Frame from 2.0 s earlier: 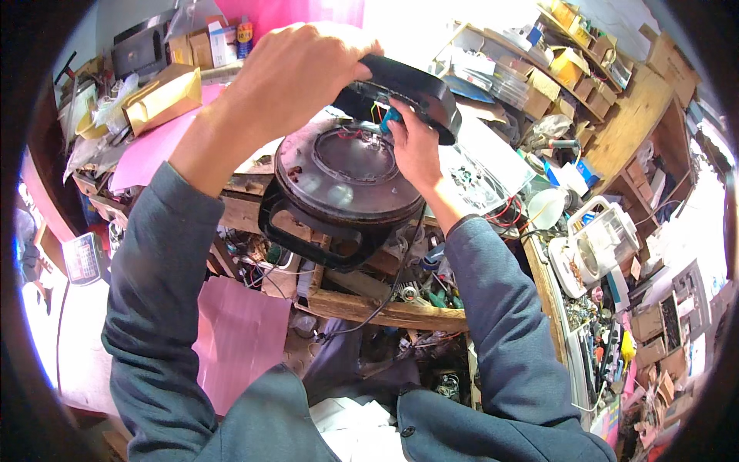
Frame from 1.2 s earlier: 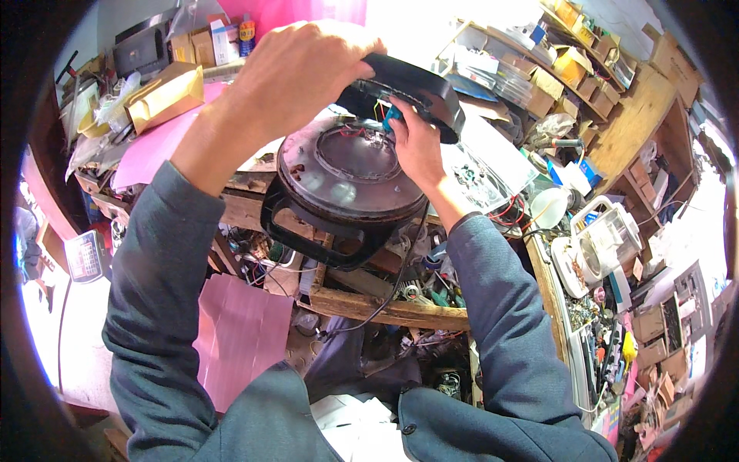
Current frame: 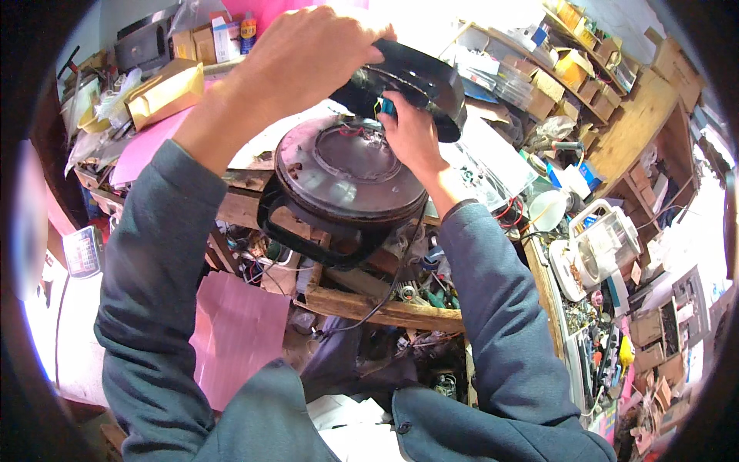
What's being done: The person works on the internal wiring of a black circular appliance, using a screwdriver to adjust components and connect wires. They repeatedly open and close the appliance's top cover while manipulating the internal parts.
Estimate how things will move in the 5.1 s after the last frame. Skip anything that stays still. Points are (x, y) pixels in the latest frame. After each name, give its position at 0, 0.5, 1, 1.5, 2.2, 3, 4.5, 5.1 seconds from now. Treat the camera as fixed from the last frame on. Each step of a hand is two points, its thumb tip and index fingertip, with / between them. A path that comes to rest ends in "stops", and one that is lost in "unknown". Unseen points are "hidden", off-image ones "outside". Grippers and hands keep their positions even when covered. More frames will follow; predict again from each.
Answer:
stubby teal screwdriver: (387, 109) (387, 110) (391, 112) (392, 110) (390, 114) (387, 127) (399, 128) (406, 112)
right hand: (379, 115)/(387, 93) (386, 118)/(383, 95) (379, 120)/(384, 91) (381, 120)/(384, 94) (383, 120)/(379, 91) (372, 139)/(387, 139) (381, 133)/(381, 129) (394, 118)/(404, 98)

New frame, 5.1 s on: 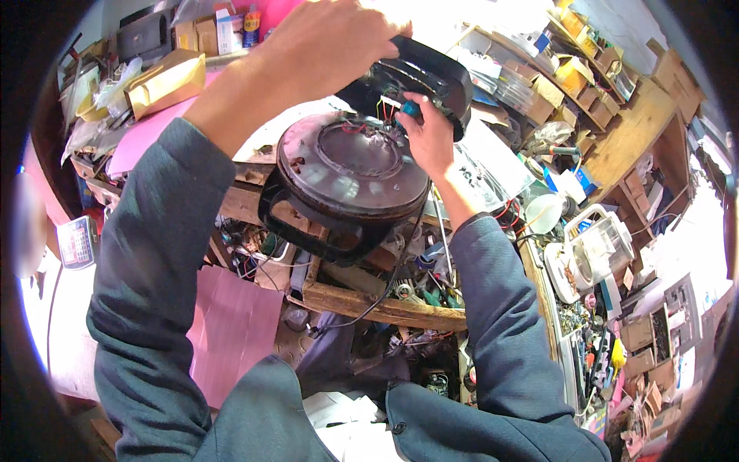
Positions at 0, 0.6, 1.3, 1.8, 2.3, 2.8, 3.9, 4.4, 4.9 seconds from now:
right hand: (396, 116)/(407, 97) (394, 118)/(402, 102) (390, 115)/(394, 96) (392, 118)/(397, 98) (385, 119)/(405, 100) (385, 117)/(388, 88) (385, 121)/(391, 96) (387, 117)/(396, 96) (386, 123)/(386, 95)

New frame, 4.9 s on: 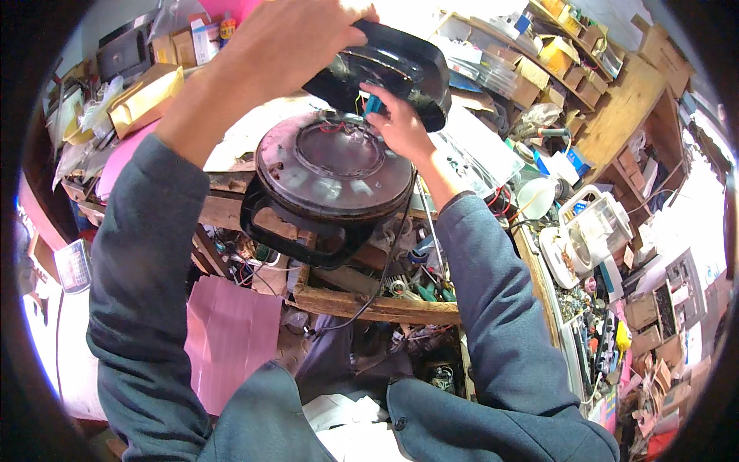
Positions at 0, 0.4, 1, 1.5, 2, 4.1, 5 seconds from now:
stubby teal screwdriver: (373, 105) (372, 106) (374, 106) (371, 103) (373, 130) hidden hidden
left hand: (346, 45)/(335, 29) (352, 38)/(343, 26) (349, 39)/(345, 23) (354, 35)/(360, 19) (352, 37)/(358, 21) unknown
right hand: (364, 120)/(363, 91) (363, 119)/(363, 92) (366, 119)/(366, 91) (366, 114)/(363, 85) (356, 134)/(365, 131) (579, 306)/(576, 301) (584, 304)/(580, 299)

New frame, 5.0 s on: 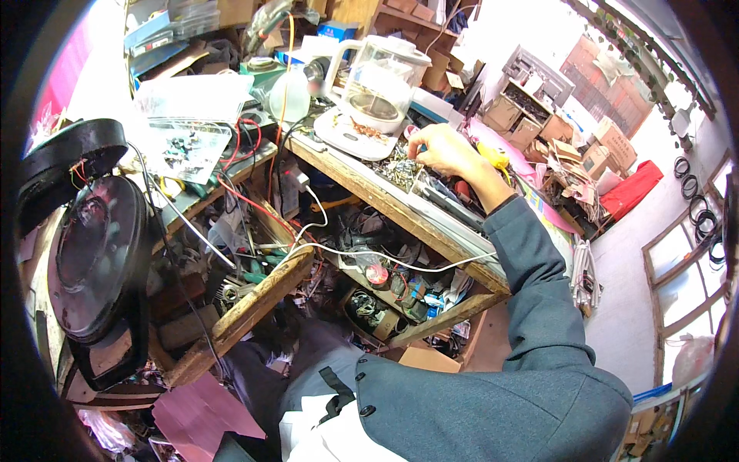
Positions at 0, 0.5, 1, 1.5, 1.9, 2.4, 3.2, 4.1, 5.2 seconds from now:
stubby teal screwdriver: hidden hidden hidden (388, 135) (133, 218) (96, 189) (94, 194) hidden hidden
right hand: (422, 157)/(414, 154) (416, 162)/(405, 158) (415, 160)/(411, 155) (365, 145)/(360, 139) (125, 235)/(117, 229) (90, 199)/(90, 195) (91, 206)/(92, 200) (90, 197)/(91, 198) (87, 200)/(90, 197)

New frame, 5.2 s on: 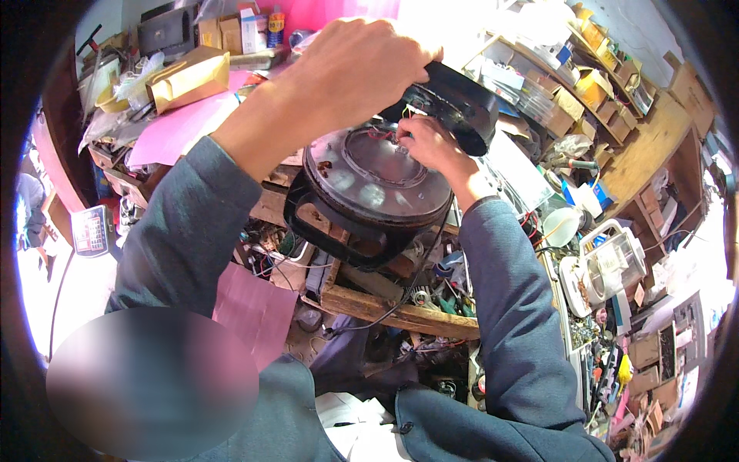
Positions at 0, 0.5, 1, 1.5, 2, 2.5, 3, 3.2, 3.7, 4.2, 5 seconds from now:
left hand: (413, 71)/(425, 54) (412, 69)/(421, 53) (418, 57)/(426, 43) (427, 58)/(435, 43) (417, 58)/(404, 49) (426, 57)/(409, 44) (427, 54)/(436, 38) (423, 54)/(431, 38) (415, 59)/(405, 43) (425, 59)/(414, 41) (418, 61)/(401, 48)
right hand: (401, 137)/(402, 137) (398, 138)/(402, 135) (400, 125)/(398, 104) (402, 119)/(408, 99) (398, 116)/(409, 96) (397, 120)/(402, 95) (399, 123)/(402, 94) (396, 123)/(403, 96) (398, 124)/(400, 97) (401, 122)/(410, 101) (394, 124)/(394, 99)

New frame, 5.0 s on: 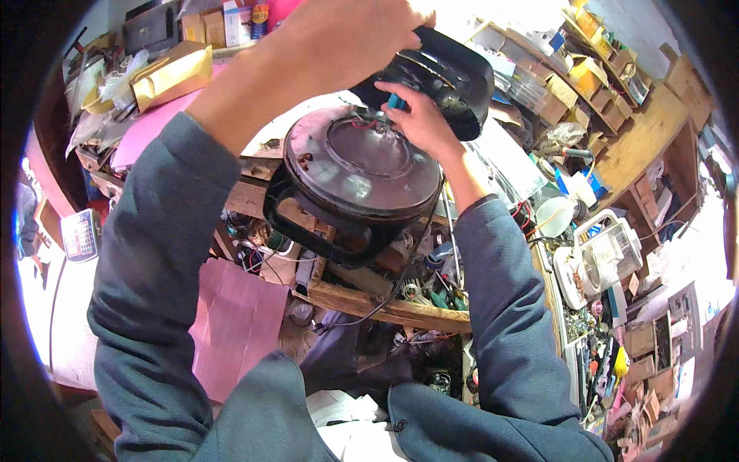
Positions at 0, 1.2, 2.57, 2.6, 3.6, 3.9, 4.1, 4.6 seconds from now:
stubby teal screwdriver: (395, 103) (396, 102) (390, 104) (390, 103) (440, 197) (422, 290) (418, 288) (407, 294)
left hand: (400, 44)/(382, 32) (406, 46)/(399, 28) (382, 48)/(373, 36) (385, 47)/(377, 35) (395, 45)/(403, 23) (398, 42)/(408, 17) (392, 43)/(399, 20) (389, 37)/(390, 8)
right hand: (379, 113)/(379, 87) (383, 115)/(388, 86) (380, 114)/(383, 83) (380, 115)/(384, 84) (437, 220)/(434, 186) (423, 300)/(425, 280) (417, 296)/(427, 282) (430, 214)/(439, 215)

